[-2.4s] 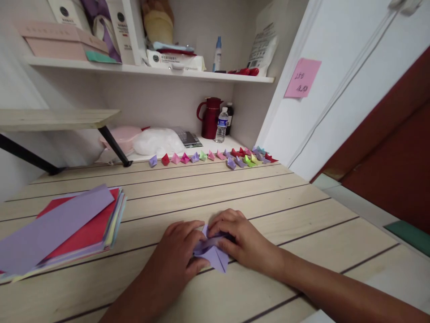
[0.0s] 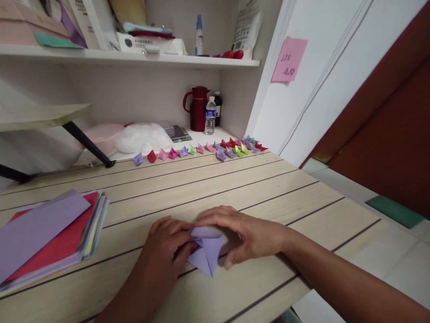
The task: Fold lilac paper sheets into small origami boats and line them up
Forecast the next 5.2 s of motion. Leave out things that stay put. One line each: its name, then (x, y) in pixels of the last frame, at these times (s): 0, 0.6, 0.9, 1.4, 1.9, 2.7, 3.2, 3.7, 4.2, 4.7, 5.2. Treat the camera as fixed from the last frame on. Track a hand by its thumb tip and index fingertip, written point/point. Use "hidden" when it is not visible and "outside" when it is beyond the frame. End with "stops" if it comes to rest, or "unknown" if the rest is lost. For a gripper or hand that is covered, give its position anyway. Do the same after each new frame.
left hand: (192, 241)/(198, 244) (192, 252)/(198, 245) (202, 257)/(204, 242) (198, 249)/(202, 242) (188, 257)/(198, 246) (191, 260)/(194, 260) (189, 252)/(191, 260) (188, 252)/(190, 255) (192, 253)/(193, 256) (191, 249)/(189, 258) (191, 249)/(189, 262)
right hand: (220, 267)/(196, 227) (208, 238)/(203, 239) (207, 235)/(205, 240) (212, 259)/(201, 235) (215, 247)/(207, 246) (218, 248)/(220, 247) (213, 239)/(217, 242) (213, 248)/(215, 243) (208, 238)/(222, 243) (208, 242)/(222, 243) (208, 239)/(222, 243)

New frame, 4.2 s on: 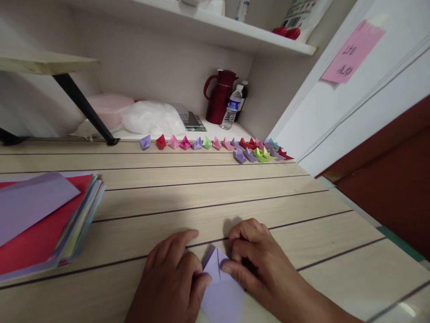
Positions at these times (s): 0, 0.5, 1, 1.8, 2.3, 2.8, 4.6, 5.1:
folded lilac origami paper: (221, 286) (221, 283) (222, 282) (214, 287) (218, 284) (218, 286) outside outside
left hand: (197, 273)/(198, 277) (196, 268)/(193, 280) (196, 267)/(191, 283) (148, 247)/(151, 242) outside/(211, 276) (197, 310)/(215, 275) unknown
right hand: (222, 263)/(239, 273) (219, 264)/(238, 270) (220, 259)/(236, 268) (215, 254)/(217, 258) (213, 251)/(214, 252) (216, 251)/(216, 251) outside outside

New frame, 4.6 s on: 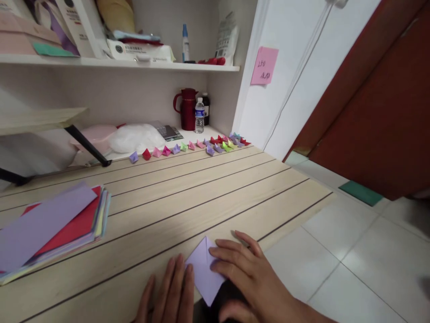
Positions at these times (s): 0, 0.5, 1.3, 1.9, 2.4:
folded lilac origami paper: (206, 269) (240, 243) (221, 268) (219, 262) (219, 259)
right hand: (217, 312)/(213, 269) (239, 255)/(236, 244) (252, 289)/(236, 260) (237, 272)/(219, 262) (234, 262)/(230, 264)

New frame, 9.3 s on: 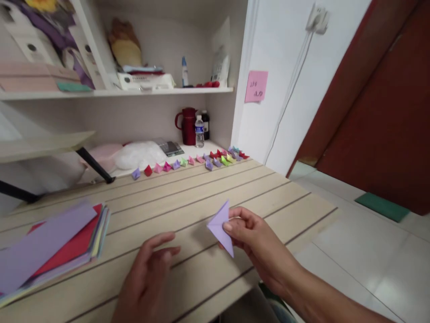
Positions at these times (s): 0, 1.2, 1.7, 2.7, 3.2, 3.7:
folded lilac origami paper: (221, 228) (182, 198) (181, 198) (182, 198) (186, 200) (192, 209)
left hand: (172, 237)/(174, 230) (176, 192)/(179, 200) (176, 191)/(182, 199) (178, 194)/(180, 200) (181, 196)/(182, 205) (187, 201)/(187, 206)
right hand: (223, 227)/(227, 224) (185, 197)/(185, 188) (185, 197)/(182, 192) (185, 201)/(182, 193) (183, 201)/(184, 193) (187, 207)/(194, 204)

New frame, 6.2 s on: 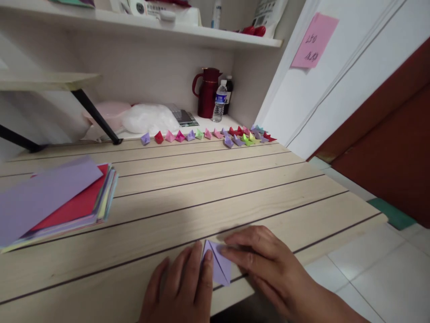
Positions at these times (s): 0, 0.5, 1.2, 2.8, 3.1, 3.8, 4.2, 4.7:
folded lilac origami paper: (216, 263) (214, 262) (221, 263) (253, 274) (253, 272) (225, 272) (220, 278) (224, 276)
right hand: (244, 268)/(219, 253) (236, 319)/(216, 280) (266, 303)/(245, 250) (267, 276)/(258, 279) (267, 274)/(260, 283) unknown

